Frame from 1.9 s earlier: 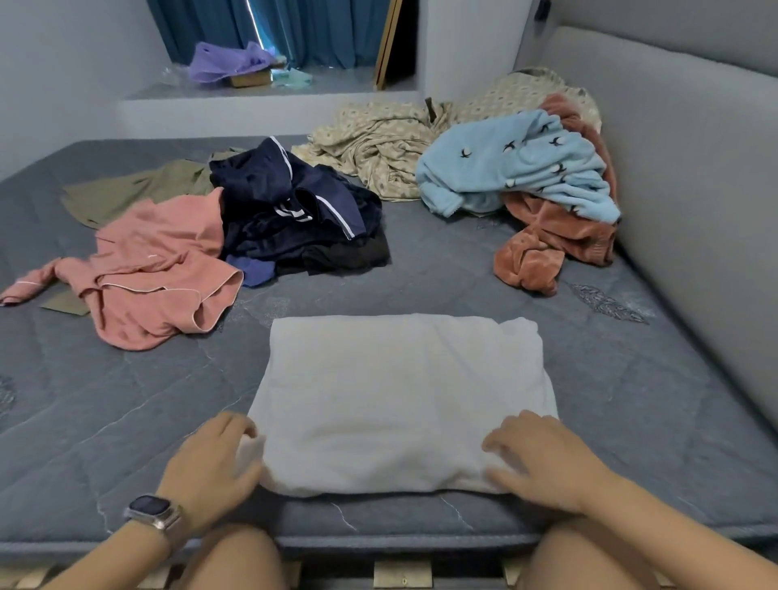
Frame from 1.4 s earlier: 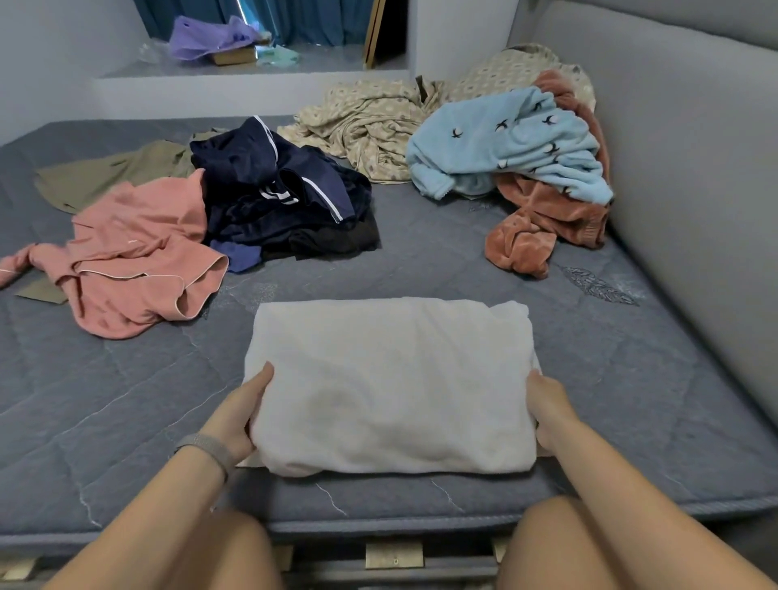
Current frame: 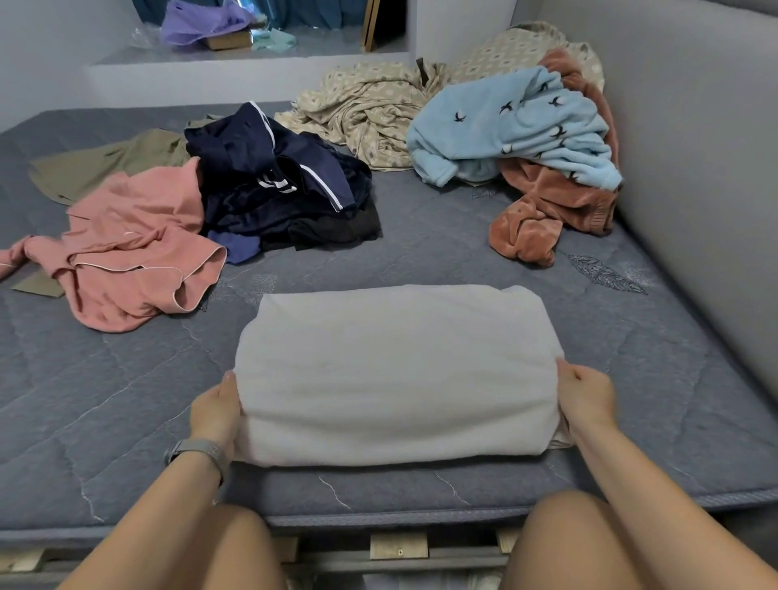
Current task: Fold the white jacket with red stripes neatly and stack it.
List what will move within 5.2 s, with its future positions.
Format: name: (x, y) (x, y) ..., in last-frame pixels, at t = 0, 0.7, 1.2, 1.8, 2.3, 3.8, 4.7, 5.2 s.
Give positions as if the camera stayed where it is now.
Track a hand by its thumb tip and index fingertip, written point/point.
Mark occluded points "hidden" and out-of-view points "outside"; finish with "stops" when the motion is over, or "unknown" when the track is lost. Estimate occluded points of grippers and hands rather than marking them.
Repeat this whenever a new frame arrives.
white jacket: (396, 375) (396, 379) (394, 381) (383, 382) (382, 383) (385, 105) (407, 341) (414, 348)
left hand: (231, 374)/(247, 395) (345, 393)/(327, 353) (333, 418)/(310, 403) (342, 415)/(340, 436) (397, 419)/(405, 433) (308, 118)/(307, 86) (335, 312)/(326, 297) (394, 340)/(369, 302)
right hand: (558, 361)/(564, 389) (466, 377)/(484, 344) (471, 384)/(489, 351) (432, 328)/(443, 302) (361, 339)/(388, 313) (493, 75)/(490, 63) (487, 278)/(492, 275) (451, 288)/(473, 264)

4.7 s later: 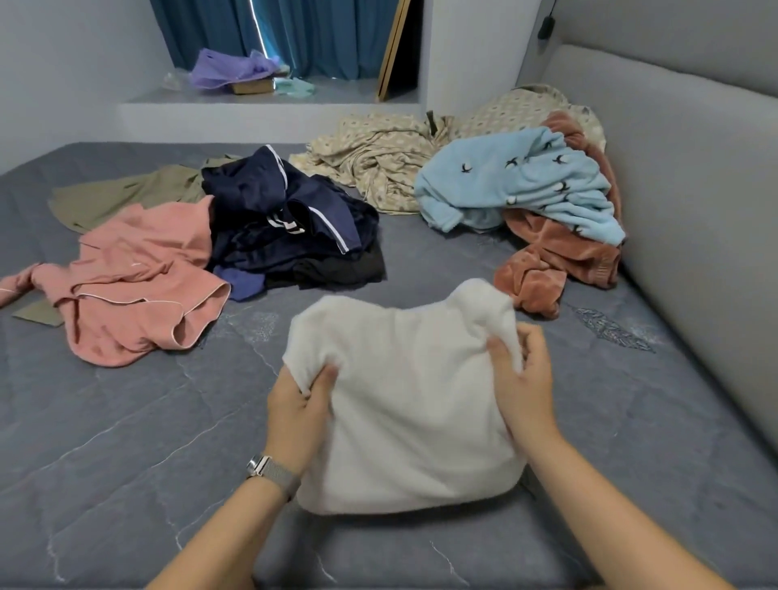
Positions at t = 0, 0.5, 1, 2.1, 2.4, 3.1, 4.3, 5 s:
white jacket: (407, 401) (414, 409) (408, 413) (93, 384) outside outside outside outside
left hand: (334, 363)/(326, 347) (394, 395)/(370, 352) (382, 396)/(357, 367) outside unknown
right hand: (491, 336)/(496, 333) (454, 342)/(477, 317) (410, 379)/(434, 354) (134, 233)/(201, 284) outside outside outside outside

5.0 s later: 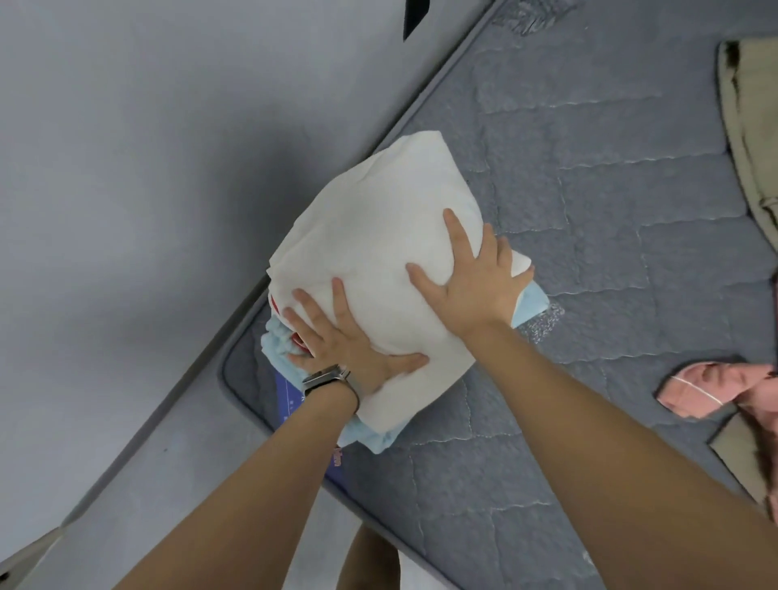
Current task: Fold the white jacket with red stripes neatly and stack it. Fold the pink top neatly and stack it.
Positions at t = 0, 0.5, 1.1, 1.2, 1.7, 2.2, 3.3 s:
white jacket: (387, 274) (368, 273) (368, 273) (368, 273) (368, 273) (368, 273) hidden
pink button-up top: (748, 408) (748, 408) (748, 408) (748, 408) outside outside hidden
left hand: (428, 351)/(327, 277) (547, 395)/(539, 354) (770, 564)/(760, 544) outside/(770, 551) outside outside unknown
right hand: (412, 262)/(451, 213) (622, 382)/(623, 350) outside outside outside outside unknown

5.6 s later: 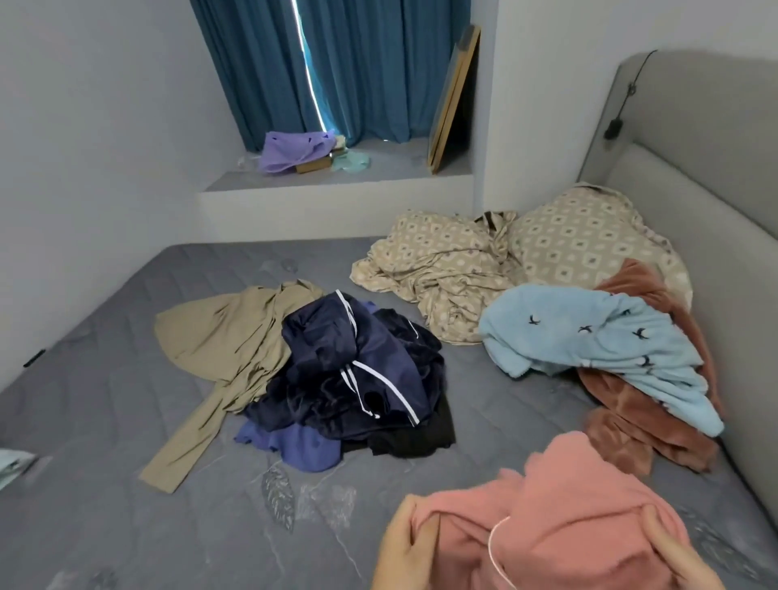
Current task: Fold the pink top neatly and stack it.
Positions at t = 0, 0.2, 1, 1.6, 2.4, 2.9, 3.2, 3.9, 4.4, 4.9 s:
pink button-up top: hidden (518, 562) outside outside (479, 580) (473, 575) (480, 553) (482, 544) (485, 573) (486, 577)

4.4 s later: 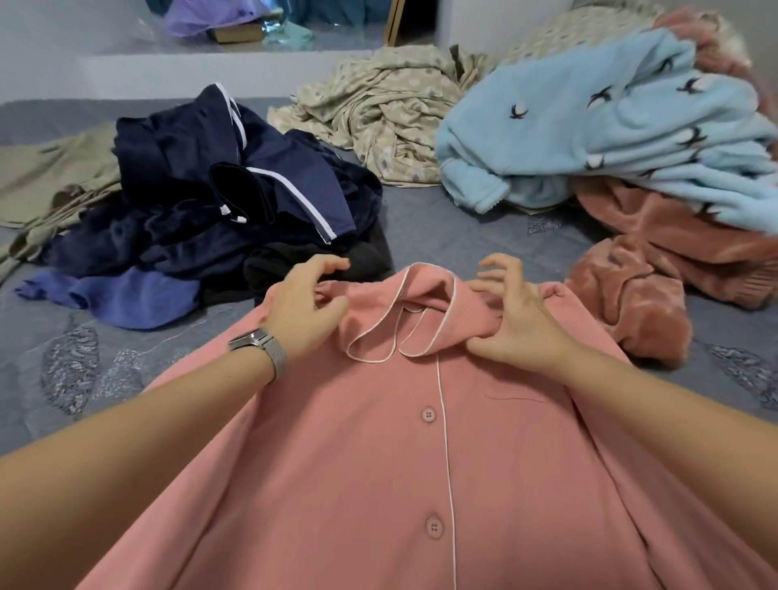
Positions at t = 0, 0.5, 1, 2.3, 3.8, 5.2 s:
pink button-up top: (425, 450) (429, 461) (433, 515) outside outside outside
left hand: (346, 298)/(352, 267) (343, 350)/(364, 332) (413, 410)/(397, 366) outside outside outside
right hand: (471, 341)/(473, 272) (543, 341)/(520, 339) (517, 407)/(512, 352) unknown

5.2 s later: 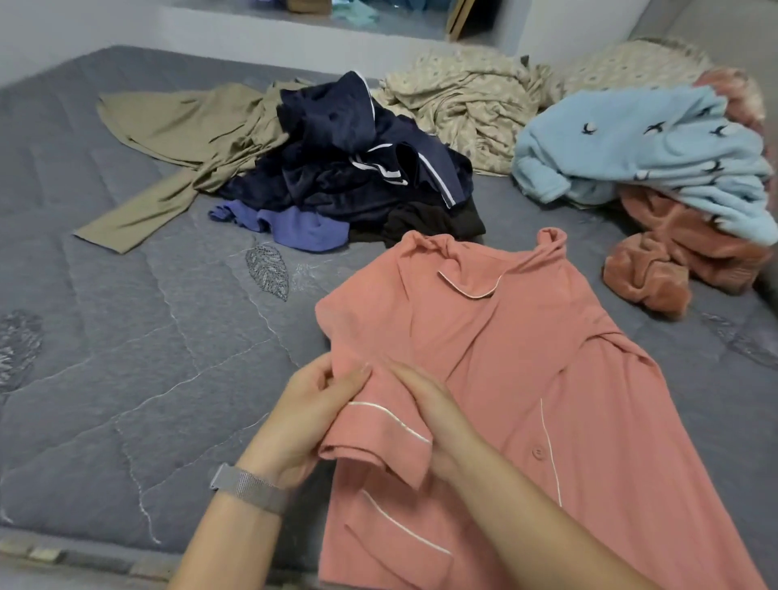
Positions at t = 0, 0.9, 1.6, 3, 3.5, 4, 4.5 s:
pink button-up top: (511, 420) (523, 423) (515, 422) (521, 417) (497, 400) (526, 399) (542, 418)
left hand: (374, 365)/(380, 362) (535, 440)/(516, 393) (566, 482)/(561, 454) (408, 324)/(404, 299) (378, 286)/(381, 294) (491, 363)/(473, 379) (512, 474)/(498, 478)
right hand: (377, 367)/(371, 360) (668, 501)/(665, 488) (698, 549)/(672, 465) (624, 334)/(625, 323) (592, 305)/(600, 315) (567, 377)/(580, 386) (535, 455)/(516, 476)

